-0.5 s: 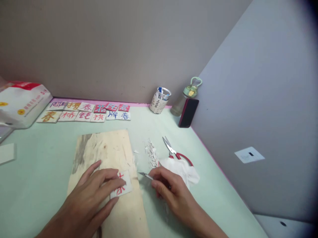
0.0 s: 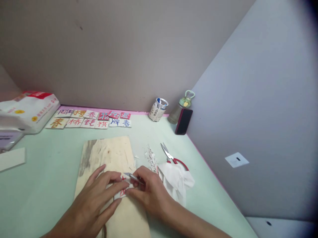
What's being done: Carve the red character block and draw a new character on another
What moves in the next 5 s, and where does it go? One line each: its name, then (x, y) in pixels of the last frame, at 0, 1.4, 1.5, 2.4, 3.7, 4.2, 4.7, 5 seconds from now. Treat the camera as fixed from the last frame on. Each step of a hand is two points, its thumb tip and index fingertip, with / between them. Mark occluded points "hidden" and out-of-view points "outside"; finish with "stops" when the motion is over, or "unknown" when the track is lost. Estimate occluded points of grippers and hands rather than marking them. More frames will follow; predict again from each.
silver craft knife: (136, 179) (152, 168) (149, 172) (142, 191) (139, 189) (139, 184) stops
left hand: (116, 195)/(130, 183) (111, 194)/(121, 179) stops
right hand: (132, 193)/(137, 189) (153, 171)/(152, 176) (152, 174)/(147, 179) (143, 193)/(141, 196) (145, 189)/(143, 196) (147, 186)/(141, 191) (148, 186)/(140, 187) (145, 185)/(140, 191)

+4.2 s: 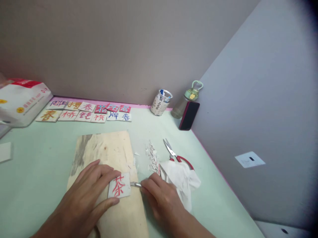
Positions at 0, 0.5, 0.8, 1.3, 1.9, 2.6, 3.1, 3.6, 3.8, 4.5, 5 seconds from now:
white block with red 茶 character: (119, 186) (118, 187) (119, 186) (119, 187) (120, 187) (119, 188) (120, 188) (120, 187) (120, 187) (119, 193) (120, 195)
silver craft knife: (139, 185) (138, 186) (138, 186) (139, 186) (140, 189) (140, 190) (136, 190) (134, 189) (134, 188) (128, 187) (130, 189)
left hand: (116, 194)/(119, 176) (116, 193)/(121, 176) (118, 195)/(120, 176) (117, 195)/(120, 177) (116, 196)/(120, 176) (116, 197)/(119, 176) (116, 197)/(119, 177) (116, 195)/(119, 177) (114, 195)/(117, 176) (111, 200)/(112, 181) unknown
right hand: (147, 187)/(141, 192) (148, 188)/(140, 188) (145, 187)/(140, 193) (143, 187)/(141, 193) (143, 193)/(141, 193) (145, 191)/(143, 193) (144, 197)/(136, 195) (144, 198)/(135, 196) (144, 195)/(135, 194) (145, 199)/(131, 187) (146, 203)/(132, 191)

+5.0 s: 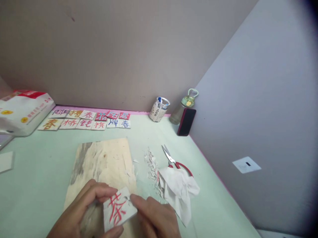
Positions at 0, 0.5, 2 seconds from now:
white block with red 茶 character: (119, 204) (121, 205) outside
silver craft knife: (129, 198) (137, 202) (152, 230)
right hand: (145, 212)/(130, 199) (141, 211)/(131, 193) outside

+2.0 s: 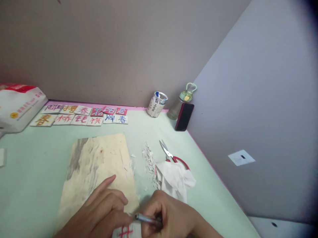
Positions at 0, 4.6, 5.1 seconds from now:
white block with red 茶 character: (126, 231) hidden (114, 200)
silver craft knife: (148, 220) (136, 192) (136, 192)
right hand: outside (186, 119)/(182, 123) unknown

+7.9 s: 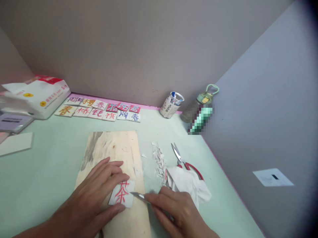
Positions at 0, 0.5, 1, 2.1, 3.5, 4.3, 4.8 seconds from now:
silver craft knife: (147, 200) (147, 200) (145, 201) (137, 193) (134, 191) (136, 200) (134, 195)
left hand: (120, 197)/(128, 180) (121, 198)/(128, 180) (121, 197)/(128, 181) (120, 196)/(122, 171) stops
right hand: (155, 206)/(142, 202) (155, 203)/(142, 200) (152, 206)/(140, 204) (152, 211)/(140, 196) (143, 212)/(137, 193) (148, 208)/(139, 203) (147, 206)/(137, 201)

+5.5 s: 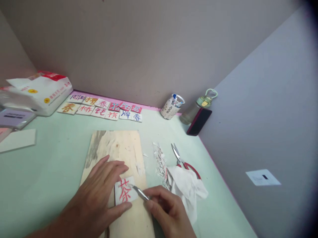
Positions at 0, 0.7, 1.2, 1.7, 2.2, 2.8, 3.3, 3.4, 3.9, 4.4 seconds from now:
white block with red 茶 character: (126, 190) (125, 191) (125, 192) (124, 191) (125, 192) (125, 190) (125, 192) (126, 192) (125, 194) (134, 198)
silver craft knife: (145, 196) (142, 196) (140, 193) (137, 193) (145, 193) (141, 191) stops
left hand: (125, 195)/(127, 171) (126, 193)/(128, 172) (127, 195)/(128, 171) (128, 196)/(128, 172) (127, 196)/(128, 172) (127, 194)/(128, 172) (125, 195)/(129, 181) (125, 192)/(130, 182) (121, 184)/(125, 192) (133, 212)/(140, 173)
right hand: (147, 201)/(141, 200) (150, 201)/(142, 208) (158, 207)/(153, 212) (157, 211)/(149, 211) (156, 200)/(152, 208) (152, 198)/(144, 195) (150, 198)/(142, 195) (150, 198)/(142, 194) (152, 199)/(144, 196) (149, 202)/(141, 199)

